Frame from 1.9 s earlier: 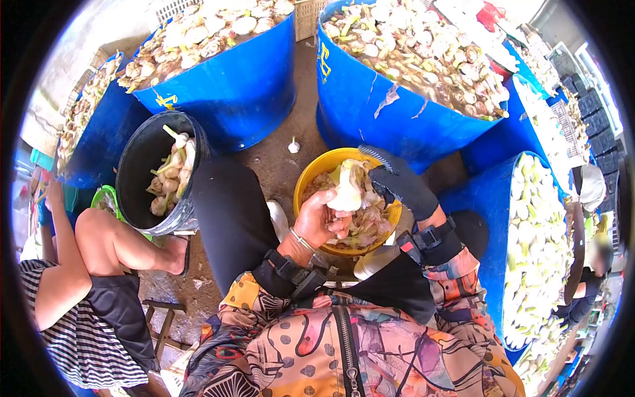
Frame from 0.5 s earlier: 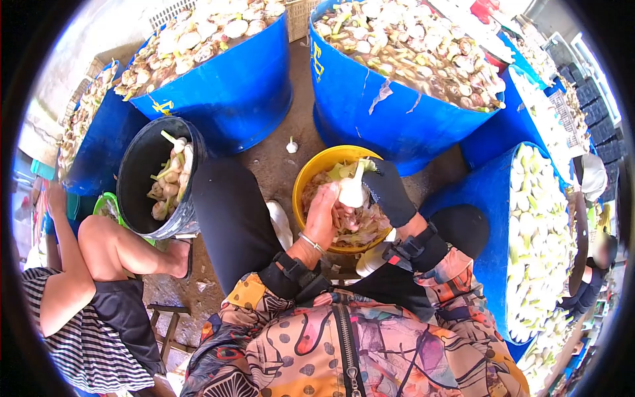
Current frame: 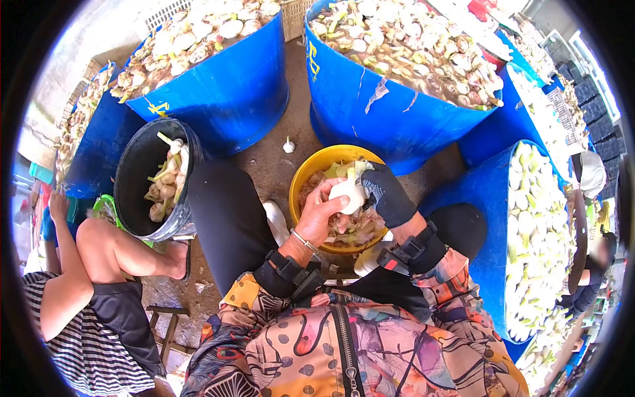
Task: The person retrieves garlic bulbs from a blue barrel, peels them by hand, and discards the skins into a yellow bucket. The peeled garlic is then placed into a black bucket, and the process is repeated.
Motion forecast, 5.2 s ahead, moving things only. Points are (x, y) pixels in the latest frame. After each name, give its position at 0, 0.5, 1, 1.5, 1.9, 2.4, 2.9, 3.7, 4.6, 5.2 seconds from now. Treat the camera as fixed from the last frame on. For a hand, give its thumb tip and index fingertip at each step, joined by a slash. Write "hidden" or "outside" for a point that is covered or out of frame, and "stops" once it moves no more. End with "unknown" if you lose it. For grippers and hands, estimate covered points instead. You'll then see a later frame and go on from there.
white garlic bulb with green stem: (347, 195) (336, 199) (340, 194) (345, 200) (342, 199) (352, 215) (340, 201) (374, 183) (578, 192) hidden
left hand: (346, 198)/(347, 182) (323, 203)/(341, 185) (322, 191)/(342, 179) (333, 206)/(342, 180) (337, 207)/(342, 183) (342, 216)/(349, 189) (340, 211)/(334, 186) (351, 220)/(346, 217) (361, 221)/(368, 204) (289, 131)/(289, 127)
right hand: (363, 174)/(352, 168) (360, 184)/(356, 165) (357, 181)/(355, 176) (365, 175)/(364, 166) (361, 195)/(358, 182) (363, 194)/(365, 190) (351, 201)/(343, 183) (397, 173)/(385, 174) (549, 204)/(559, 203) (413, 151)/(405, 150)

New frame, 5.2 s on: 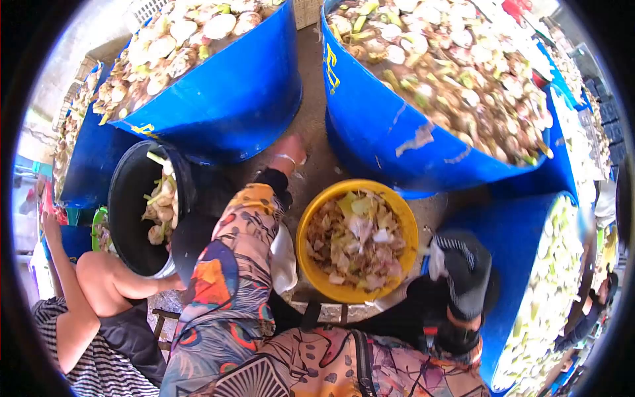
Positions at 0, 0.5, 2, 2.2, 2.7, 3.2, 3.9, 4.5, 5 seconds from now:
white garlic bulb with green stem: hidden hidden hidden hidden (386, 223) (346, 264) (344, 263) (353, 275) (362, 273)
left hand: (300, 147)/(299, 142) (299, 155)/(300, 156) (366, 254)/(369, 249) (358, 250)/(362, 247) (369, 268)/(366, 236) (354, 279)/(353, 254) (356, 281)/(346, 250) (347, 282)/(363, 280) (338, 261)/(367, 280)
right hand: (451, 255)/(441, 240) (433, 219)/(426, 214) (437, 99)/(435, 80) (431, 102)/(430, 87) (393, 211)/(387, 195) (391, 270)/(376, 249) (375, 274)/(360, 253) (371, 276)/(364, 253) (383, 260)/(374, 244)

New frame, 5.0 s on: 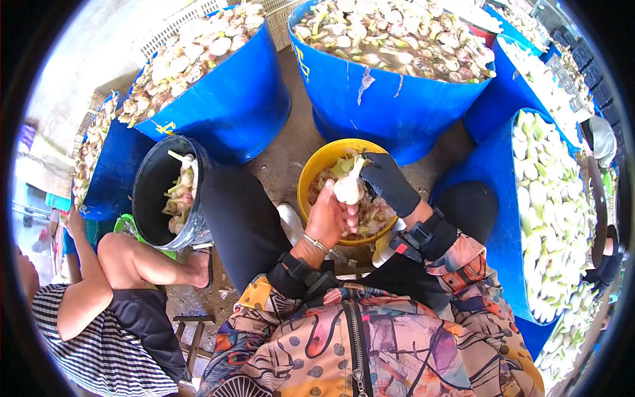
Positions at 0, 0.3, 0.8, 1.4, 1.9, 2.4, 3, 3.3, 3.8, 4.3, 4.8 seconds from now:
white garlic bulb with green stem: (348, 189) (351, 194) (343, 192) (335, 194) (342, 198) (348, 204) (336, 187) (340, 186) (339, 182) (350, 167) (336, 183)
left hand: (325, 179)/(354, 195) (344, 191)/(348, 184) (326, 186)/(346, 177) (324, 186)/(333, 178) (337, 195)/(345, 185) (342, 206)/(344, 189) (329, 190)/(326, 183) (331, 192)/(330, 194) (332, 191)/(330, 195) (349, 210)/(347, 214) (332, 192)/(328, 192)
right hand: (362, 172)/(353, 165) (356, 173)/(350, 173) (365, 169)/(363, 174) (356, 187)/(345, 171) (354, 187)/(349, 172) (369, 184)/(364, 177) (346, 204)/(339, 189) (356, 206)/(343, 194) (361, 202)/(343, 190) (371, 167)/(365, 164) (348, 193)/(348, 186)

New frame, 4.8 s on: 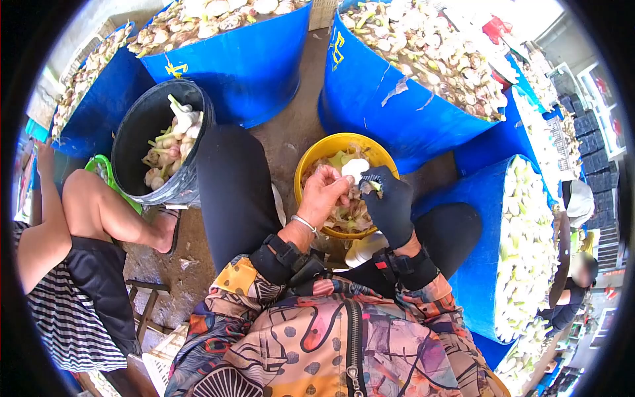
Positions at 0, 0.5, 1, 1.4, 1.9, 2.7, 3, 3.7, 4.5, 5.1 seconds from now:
white garlic bulb with green stem: (355, 171) (357, 173) (366, 164) (380, 159) (455, 148) (360, 173) (358, 172) hidden hidden hidden
left hand: (348, 179)/(342, 179) (344, 182)/(342, 182) (339, 186)/(338, 188) (347, 190)/(344, 192) (360, 194)/(360, 195) (346, 184)/(346, 182) (350, 183)/(345, 181) (343, 187)/(346, 183) (352, 188)/(354, 185) (352, 179)/(347, 167)
right hand: (365, 183)/(368, 177) (364, 187)/(364, 179) (385, 169)/(382, 168) (393, 170)/(389, 166) (459, 162)/(460, 156) (382, 176)/(374, 172) (381, 174)/(375, 171) (536, 191)/(540, 182) (400, 71)/(393, 64) (359, 158)/(353, 154)

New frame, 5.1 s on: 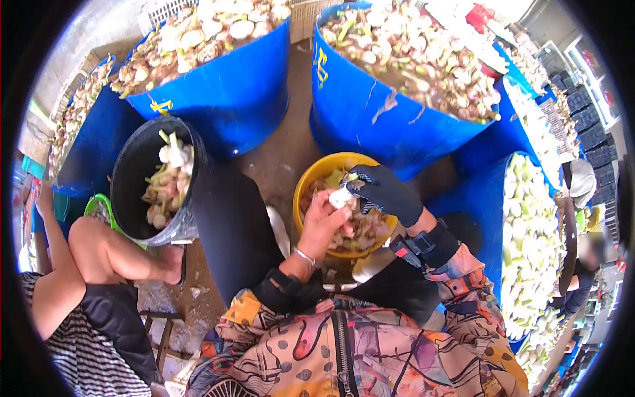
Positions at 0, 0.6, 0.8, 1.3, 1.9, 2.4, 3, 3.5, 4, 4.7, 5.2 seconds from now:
white garlic bulb with green stem: (341, 196) (337, 198) (335, 198) (342, 205) (348, 216) (350, 210) (348, 210) (350, 218) (341, 208) (344, 208) (348, 206)
left hand: (348, 209)/(342, 195) (348, 211)/(334, 191) (347, 210)/(332, 188) (329, 199)/(351, 198) (337, 202)/(358, 215) (356, 212)/(352, 201) (355, 225)/(351, 198) (350, 229)/(348, 203) (338, 204)/(346, 192) (344, 202)/(352, 192) (346, 205)/(351, 191)
right hand: (353, 187)/(347, 183) (359, 205)/(349, 193) (360, 207)/(348, 195) (373, 200)/(364, 186) (358, 206)/(350, 199) (365, 198)/(359, 199) (372, 202)/(367, 186) (370, 214)/(367, 206) (357, 219)/(356, 211) (357, 211)/(355, 200) (367, 201)/(363, 198)

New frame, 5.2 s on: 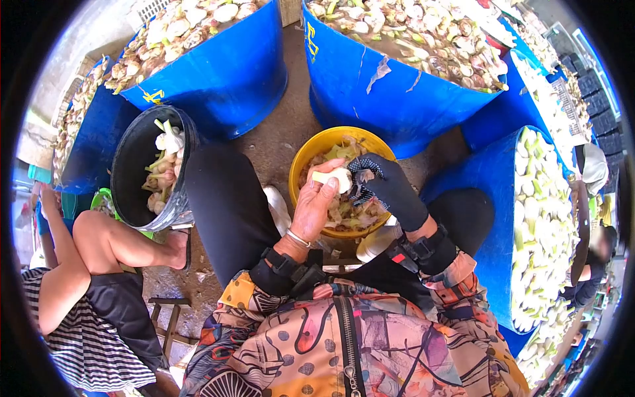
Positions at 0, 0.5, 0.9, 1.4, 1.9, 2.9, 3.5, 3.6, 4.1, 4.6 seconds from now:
white garlic bulb with green stem: (338, 181) (336, 175) (342, 184) (342, 185) (346, 183) (355, 195) (339, 184) stops
left hand: (335, 180)/(341, 164) (339, 183)/(338, 161) (334, 186)/(344, 165) (338, 192)/(351, 166) (338, 193)/(351, 165) (350, 206)/(371, 182) (331, 187)/(344, 162) (334, 190)/(347, 165) (330, 185)/(347, 159) (326, 186)/(342, 154)
right hand: (359, 175)/(356, 172) (348, 182)/(352, 176) (360, 172)/(365, 165) (354, 185)/(351, 169) (363, 180)/(361, 170) (369, 189)/(359, 179) (380, 178)/(373, 167) (364, 184)/(363, 174) (370, 179)/(370, 173) (348, 193)/(341, 178)

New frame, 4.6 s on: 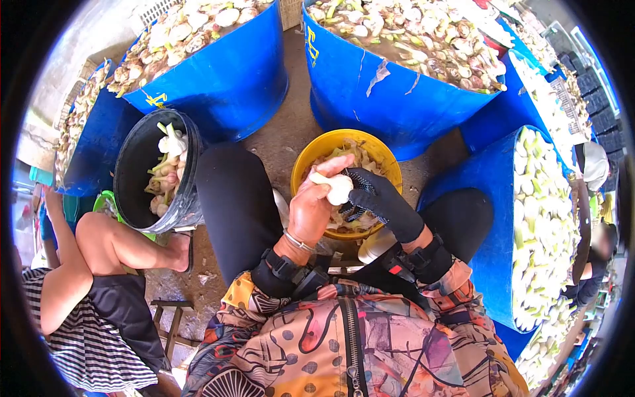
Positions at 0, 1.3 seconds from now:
white garlic bulb with green stem: (338, 189) (352, 193)
left hand: (327, 187)/(343, 156) (344, 195)/(344, 190)
right hand: (349, 194)/(342, 179) (361, 190)/(356, 182)

